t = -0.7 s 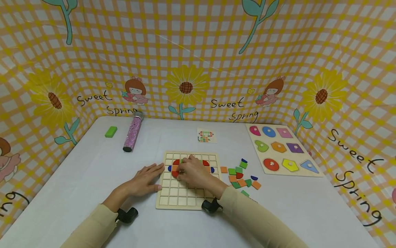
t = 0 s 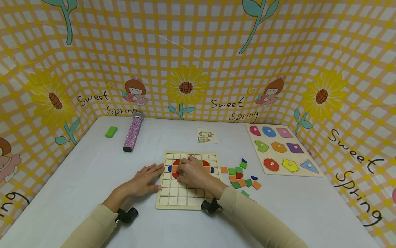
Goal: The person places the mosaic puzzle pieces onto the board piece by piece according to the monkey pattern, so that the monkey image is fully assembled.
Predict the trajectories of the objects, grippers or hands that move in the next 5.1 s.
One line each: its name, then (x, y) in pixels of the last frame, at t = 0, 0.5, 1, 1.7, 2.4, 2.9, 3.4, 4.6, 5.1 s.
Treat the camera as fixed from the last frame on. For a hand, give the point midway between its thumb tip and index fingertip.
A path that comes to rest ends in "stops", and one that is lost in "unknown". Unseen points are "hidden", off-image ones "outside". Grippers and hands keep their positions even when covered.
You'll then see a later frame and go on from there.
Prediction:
light green square tile: (232, 172) (232, 172) (232, 171) (232, 171) (231, 169) (231, 169) (230, 167) (186, 176) (183, 175)
right hand: (188, 175) (193, 172) (224, 169) (243, 170) (242, 166) (242, 169) (240, 168) (198, 175) (196, 175)

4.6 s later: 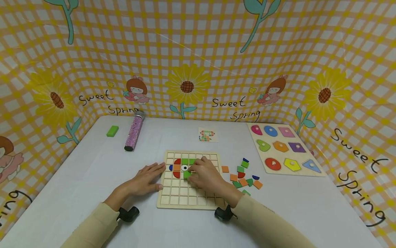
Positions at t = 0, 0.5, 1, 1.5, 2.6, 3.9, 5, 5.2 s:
green square tile: (241, 169) (241, 169) (241, 169) (241, 169) (241, 169) (239, 167) (204, 175) (202, 175)
right hand: (199, 175) (197, 174) (196, 175) (203, 172) (253, 170) (248, 168) (215, 174) (213, 174)

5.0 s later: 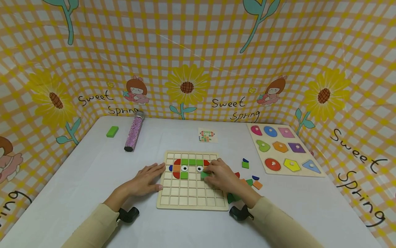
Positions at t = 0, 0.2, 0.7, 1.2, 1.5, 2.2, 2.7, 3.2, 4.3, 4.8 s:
red quarter-circle tile: (237, 174) (237, 174) (237, 174) (237, 174) (237, 174) (237, 175) (237, 175) (236, 176) (234, 176) (220, 177)
right hand: (214, 174) (212, 174) (211, 175) (211, 175) (213, 174) (229, 171) (246, 173) (246, 173) (242, 176) (228, 176)

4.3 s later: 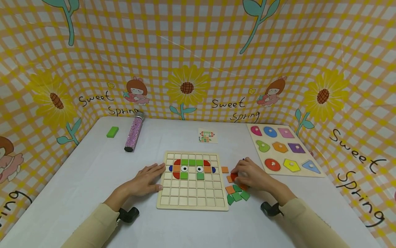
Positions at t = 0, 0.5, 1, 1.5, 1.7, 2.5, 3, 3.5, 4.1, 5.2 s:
red quarter-circle tile: (234, 176) (220, 177) (210, 176) stops
dark green quarter-circle tile: (230, 200) (230, 200) (230, 200) (230, 200) (230, 200) (230, 200) (230, 200) (231, 199) (231, 200) (204, 187)
right hand: (242, 176) (228, 176) (219, 174) (217, 174) (216, 174) (228, 172) (244, 185) (241, 196) (240, 199) (216, 187)

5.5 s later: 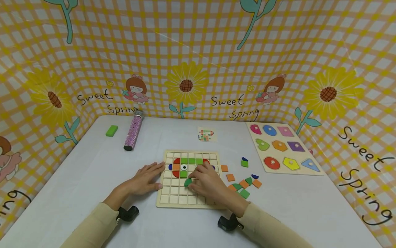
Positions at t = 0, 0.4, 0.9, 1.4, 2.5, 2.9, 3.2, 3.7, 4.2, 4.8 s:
dark green quarter-circle tile: (187, 183) (176, 180) stops
orange square tile: (230, 177) (230, 177) (230, 177) (230, 177) (230, 177) (230, 178) (230, 178) (225, 177) (205, 179) (189, 180)
right hand: (200, 181) (189, 180) (187, 182) (187, 182) (237, 175) (241, 177) (241, 178) (236, 177) (217, 179) (201, 180)

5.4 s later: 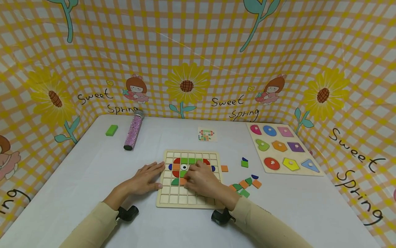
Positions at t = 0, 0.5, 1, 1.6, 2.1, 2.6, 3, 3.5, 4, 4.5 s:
orange square tile: (225, 168) (225, 168) (225, 168) (224, 168) (225, 168) (225, 168) (225, 168) (216, 173) (201, 180) (193, 181)
right hand: (195, 181) (195, 181) (208, 176) (230, 169) (233, 169) (234, 168) (234, 168) (226, 173) (211, 180) (204, 181)

